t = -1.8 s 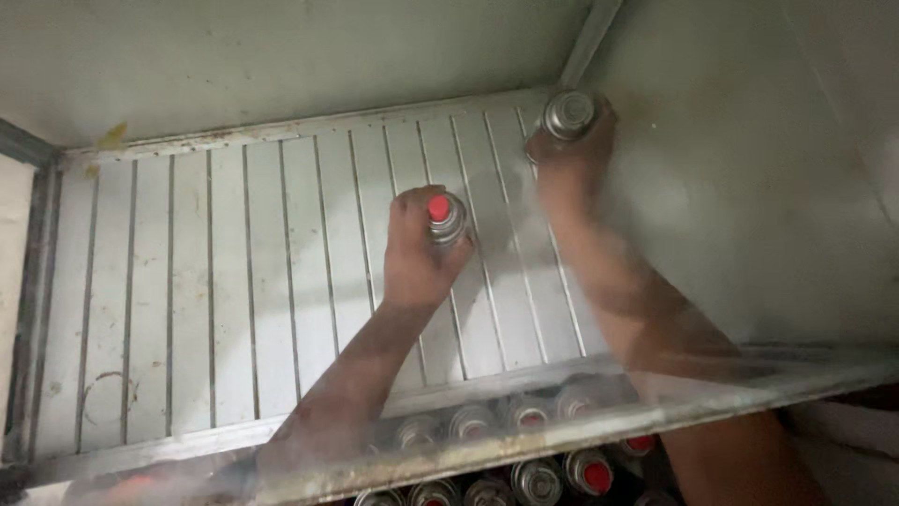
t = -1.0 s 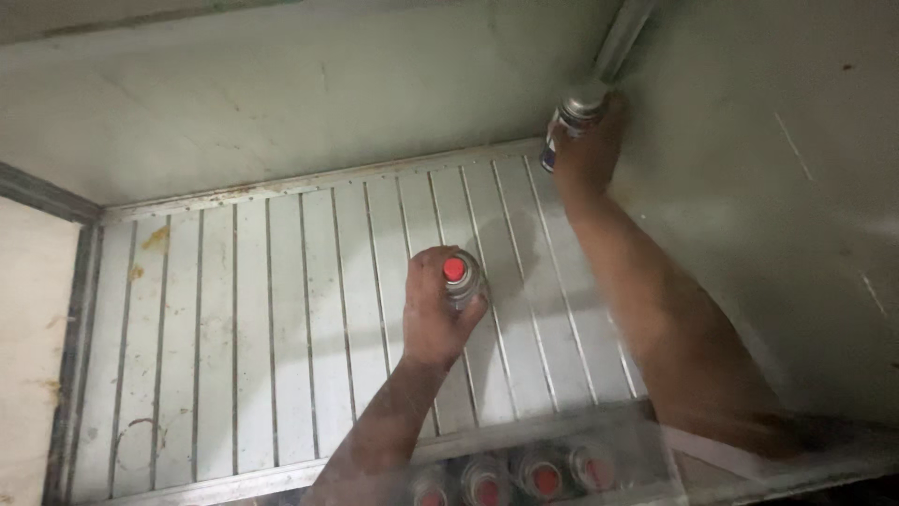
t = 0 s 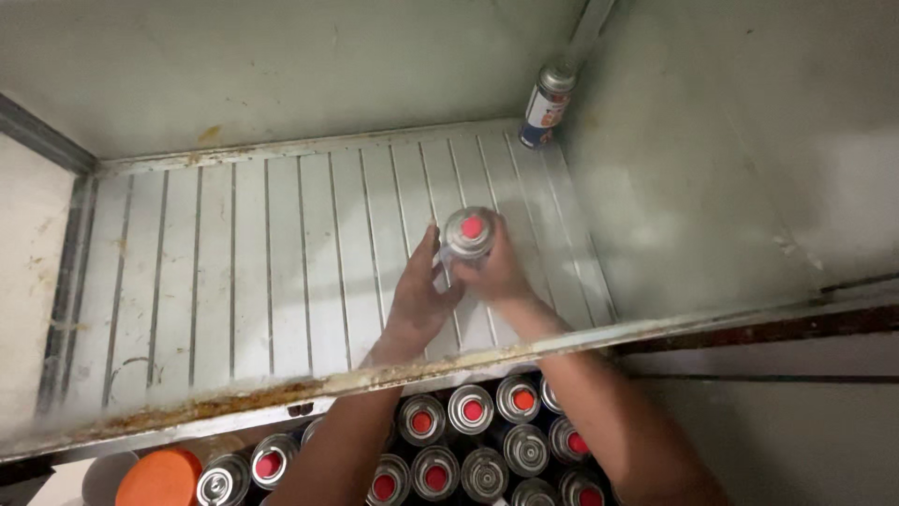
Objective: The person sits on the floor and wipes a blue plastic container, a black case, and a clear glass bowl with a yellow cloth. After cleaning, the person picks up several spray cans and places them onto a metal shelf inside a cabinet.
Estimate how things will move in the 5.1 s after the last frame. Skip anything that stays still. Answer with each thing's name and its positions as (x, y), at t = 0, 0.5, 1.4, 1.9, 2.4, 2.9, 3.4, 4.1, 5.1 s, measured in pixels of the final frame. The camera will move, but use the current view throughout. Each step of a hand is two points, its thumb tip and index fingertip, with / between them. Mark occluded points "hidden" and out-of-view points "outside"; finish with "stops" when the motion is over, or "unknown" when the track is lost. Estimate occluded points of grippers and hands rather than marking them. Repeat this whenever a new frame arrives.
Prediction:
blue spray can with red cap: (468, 238) (560, 151) (560, 134) (548, 141) stops
blue spray can without cap: hidden hidden hidden outside outside outside outside outside (591, 293)
black and silver spray can without cap: hidden hidden hidden outside outside outside outside outside (472, 344)
left hand: (462, 283)/(433, 225) (469, 295)/(453, 262) (469, 312)/(455, 280) (481, 416)/(468, 374) outside outside outside outside (503, 382)/(467, 341)
right hand: (453, 258)/(478, 210) (538, 152)/(584, 138) (546, 149)/(572, 138) (547, 355)/(562, 335) outside outside outside outside (562, 300)/(619, 269)

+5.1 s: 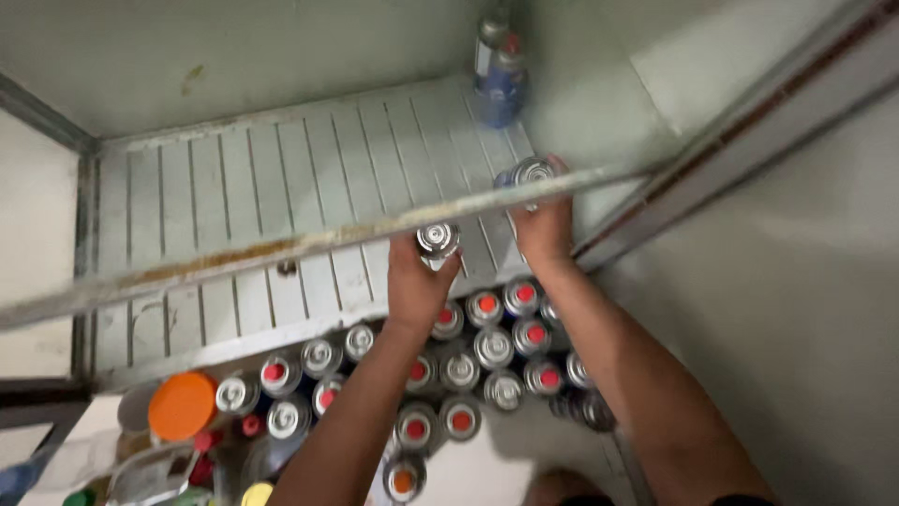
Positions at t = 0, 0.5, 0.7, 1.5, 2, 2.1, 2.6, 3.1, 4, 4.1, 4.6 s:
blue spray can without cap: (528, 181) (520, 99) (520, 100) (517, 109) stops
black and silver spray can without cap: (437, 242) (447, 190) (450, 186) (468, 180) (516, 169) (536, 154) (538, 145) (541, 143) (527, 144) stops
left hand: (458, 255)/(426, 222) (462, 199)/(432, 154) (467, 192)/(436, 150) (484, 185)/(452, 140) (496, 202)/(463, 155) (490, 214)/(468, 176) (486, 262)/(469, 232) (475, 280)/(460, 251) (463, 318)/(447, 282) (464, 324)/(446, 288) (457, 390)/(440, 346)
right hand: (507, 194)/(549, 159) (506, 101)/(543, 67) (504, 98)/(546, 68) (488, 180)/(489, 152) (518, 158)/(528, 151) (514, 160)/(555, 140) (518, 149)/(562, 132) (515, 146)/(570, 129) (523, 240)/(552, 217) (524, 256)/(549, 230) (527, 345)/(539, 315)

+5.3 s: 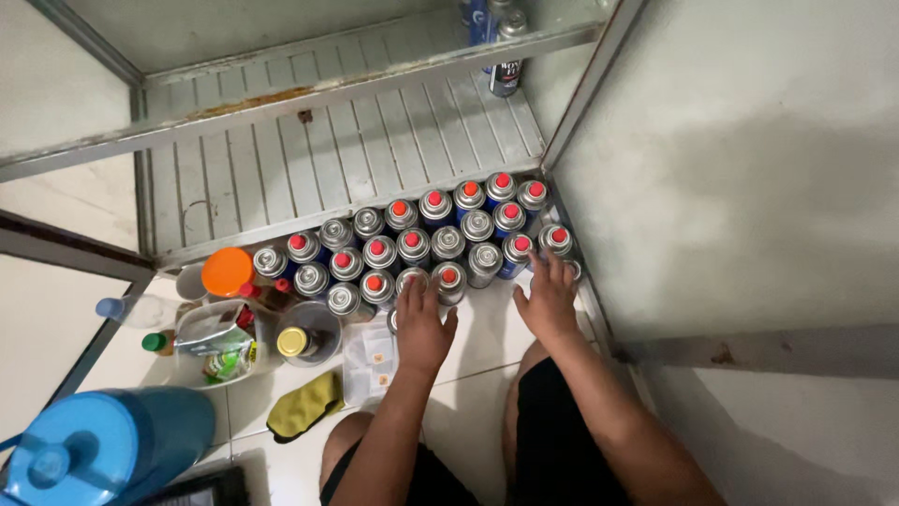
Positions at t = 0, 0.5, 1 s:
spray can with orange cap: (395, 322) (395, 322) (414, 345)
silver spray can without cap: (569, 273) (569, 273) (556, 299)
left hand: (454, 311)/(435, 277) (428, 338)/(408, 303) (431, 353)/(393, 316)
right hand: (516, 290)/(532, 253) (548, 301)/(572, 262) (552, 315)/(575, 278)

